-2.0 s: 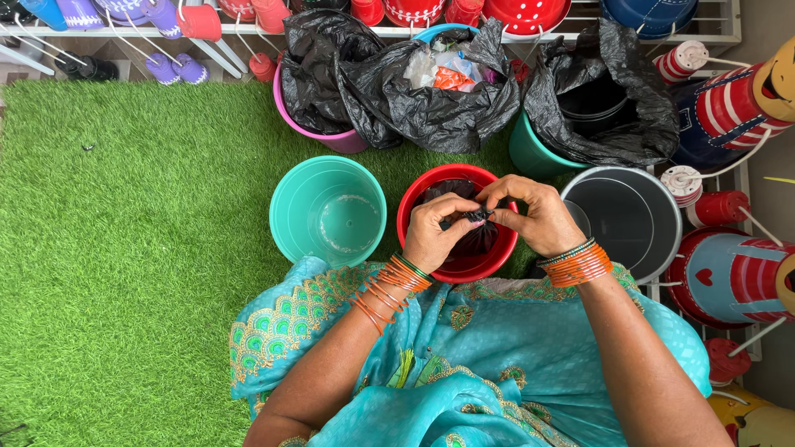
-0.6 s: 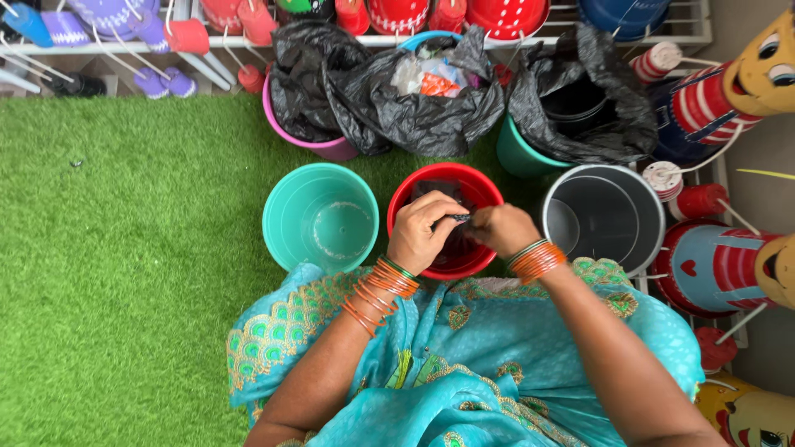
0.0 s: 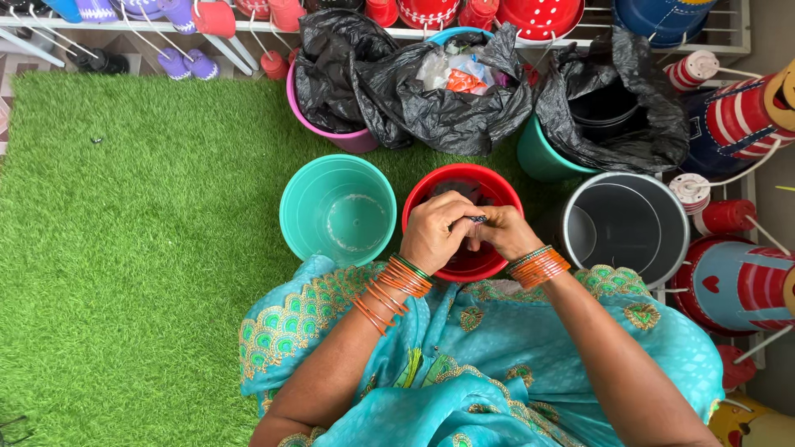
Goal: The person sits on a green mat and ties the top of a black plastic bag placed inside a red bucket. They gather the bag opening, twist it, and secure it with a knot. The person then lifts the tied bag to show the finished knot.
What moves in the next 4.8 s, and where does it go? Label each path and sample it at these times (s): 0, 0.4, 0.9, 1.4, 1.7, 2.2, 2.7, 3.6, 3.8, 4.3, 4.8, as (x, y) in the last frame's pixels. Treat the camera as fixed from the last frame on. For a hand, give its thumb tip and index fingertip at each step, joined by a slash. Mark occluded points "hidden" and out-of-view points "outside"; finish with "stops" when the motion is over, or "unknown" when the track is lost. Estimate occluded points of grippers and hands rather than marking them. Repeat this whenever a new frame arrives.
left hand: (472, 219)/(477, 214) (474, 219)/(475, 216) (473, 222)/(476, 218) (476, 223)/(478, 218) (472, 221)/(475, 215) (480, 228)/(480, 220) (474, 220)/(475, 214) (467, 212)/(468, 207) (465, 211)/(463, 207) (420, 171)/(415, 151) (407, 172)/(405, 159)
right hand: (468, 229)/(462, 229) (481, 246)/(474, 204) (463, 241)/(464, 245) (473, 239)/(467, 224) (475, 236)/(466, 234) (475, 239)/(472, 239) (470, 242)/(467, 206) (463, 229)/(464, 234) (465, 226)/(464, 227) (491, 205)/(488, 223) (508, 195)/(502, 214)

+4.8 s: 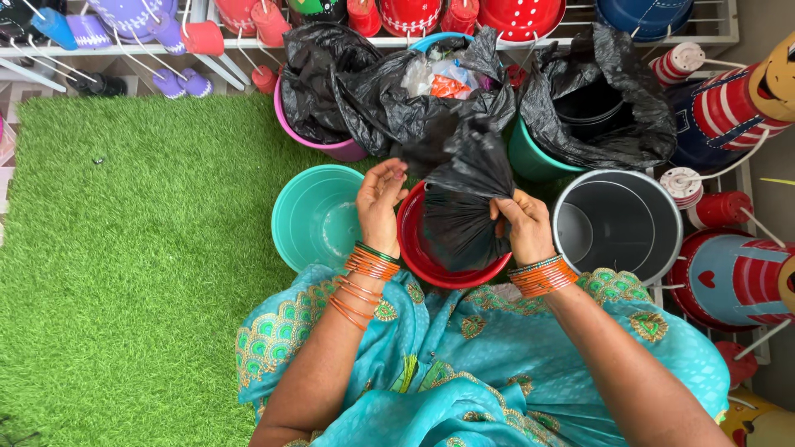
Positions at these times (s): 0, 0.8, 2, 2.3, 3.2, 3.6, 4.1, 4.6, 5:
black plastic garbage bag: (463, 211) (499, 198) (479, 214) (480, 202) (500, 228) (486, 231) (485, 220) (505, 210) (494, 207)
left hand: (399, 175)/(397, 162) (408, 201)/(421, 200) (414, 239)/(430, 229) (420, 254)/(427, 240) (422, 252)/(432, 239) (429, 252)/(448, 243) (427, 249)/(443, 240) (427, 245)/(446, 238) (428, 242)/(444, 230)
right hand: (500, 195)/(495, 215) (572, 156)/(559, 194) (586, 134)/(574, 183) (592, 133)/(582, 186) (631, 161)/(607, 209) (591, 170)/(575, 216) (589, 145)/(575, 194) (624, 125)/(601, 171) (611, 121)/(591, 171)

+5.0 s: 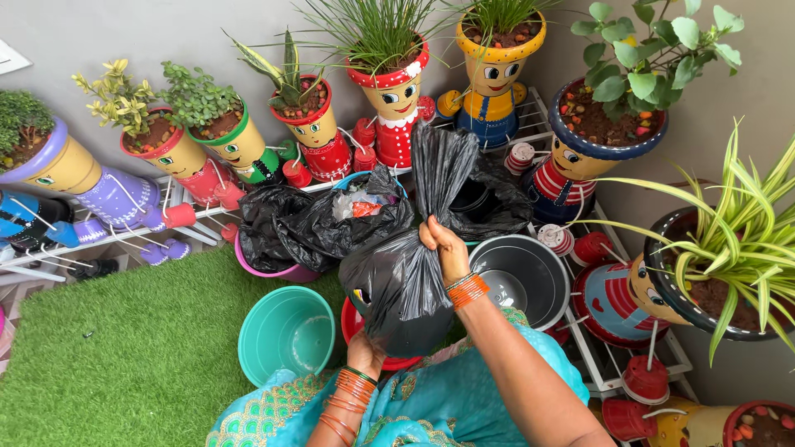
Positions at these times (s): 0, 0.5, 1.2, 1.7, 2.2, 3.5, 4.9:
black plastic garbage bag: (401, 283) (404, 280) (416, 285) (402, 292) (405, 294) (468, 251) (456, 266)
left hand: (370, 325)/(382, 312) (364, 321)/(376, 311) (371, 332)/(377, 328) (362, 329)/(369, 323) (367, 320)/(378, 314) (385, 295)/(388, 293) (384, 303)/(391, 304)
right hand: (434, 213)/(437, 244) (444, 210)/(445, 241) (450, 211)/(453, 241) (433, 226)/(440, 256) (437, 226)/(445, 256) (524, 191)/(518, 217) (518, 194)/(513, 223)

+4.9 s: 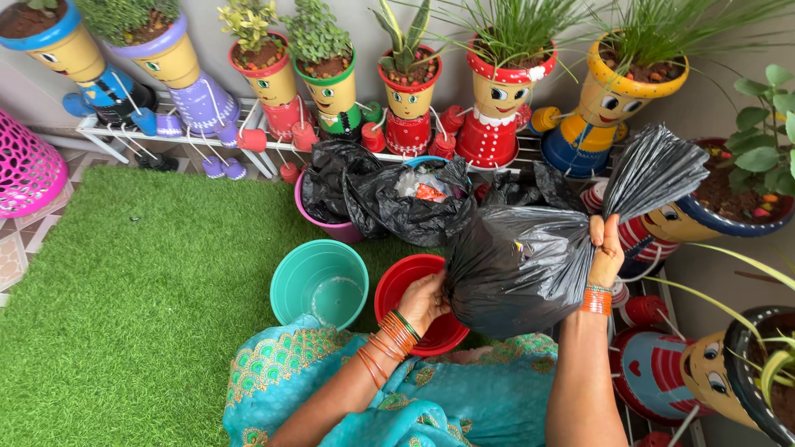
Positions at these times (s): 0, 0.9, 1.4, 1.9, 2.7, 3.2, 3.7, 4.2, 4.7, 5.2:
black plastic garbage bag: (527, 266) (525, 265) (522, 263) (521, 264) (523, 259) (527, 260) (525, 256) (525, 255) (527, 255) (539, 249)
left hand: (441, 276)/(448, 279) (449, 284)/(451, 282) (443, 282)/(446, 274) (444, 282)/(446, 279) (440, 275)/(445, 271) (446, 279)/(449, 273) (442, 270)/(446, 266) (436, 268)/(443, 262) (440, 264)/(445, 259) (438, 248)/(448, 254)
right hand: (617, 217)/(601, 244) (617, 214)/(600, 239) (616, 216)/(600, 241) (612, 214)/(597, 236) (623, 215)/(604, 240) (627, 216)/(607, 240) (628, 214)/(608, 240) (631, 214)/(610, 240) (634, 217)/(612, 243) (653, 224)/(629, 246)

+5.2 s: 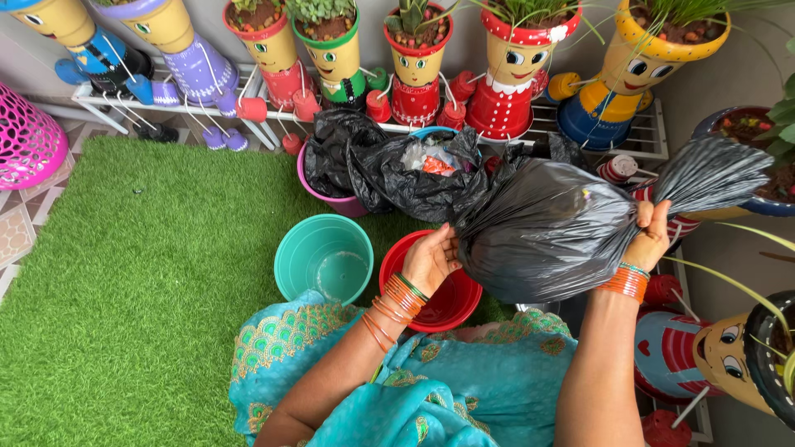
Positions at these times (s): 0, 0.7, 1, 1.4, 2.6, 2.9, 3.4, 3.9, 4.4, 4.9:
black plastic garbage bag: (551, 228) (554, 230) (552, 227) (535, 234) (520, 243) (516, 243) (516, 245) (516, 243) (515, 243) (505, 246)
left hand: (446, 227)/(455, 233) (450, 232)/(459, 231) (456, 236)/(459, 233) (456, 248)/(459, 248) (456, 263)/(461, 258) (456, 262)/(461, 258) (456, 264)/(461, 258) (457, 265)/(462, 259) (451, 255)/(467, 265) (449, 253)/(469, 264)
right hand: (676, 203)/(648, 226) (678, 205)/(648, 227) (670, 199)/(641, 225) (637, 188)/(613, 217) (606, 185)/(589, 216) (599, 183)/(585, 216) (600, 181)/(585, 214) (595, 180)/(582, 214) (597, 182)/(584, 215) (579, 185)/(570, 218)

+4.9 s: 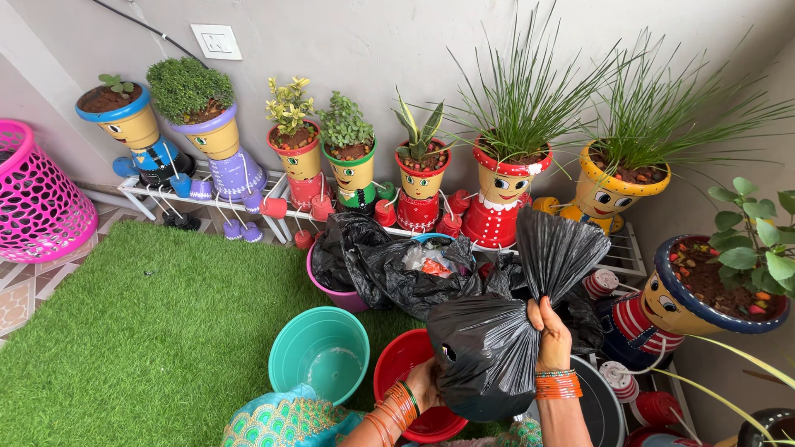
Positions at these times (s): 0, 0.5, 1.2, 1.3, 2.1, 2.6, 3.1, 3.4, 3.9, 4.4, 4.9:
left hand: (436, 354)/(456, 366) (434, 363)/(455, 375) (439, 372)/(450, 381) (440, 374)/(447, 378) (438, 372)/(448, 367) (439, 369)/(450, 366) (437, 368)/(449, 363) stops
right hand: (550, 296)/(544, 326) (545, 296)/(541, 327) (533, 300)/(530, 331) stops

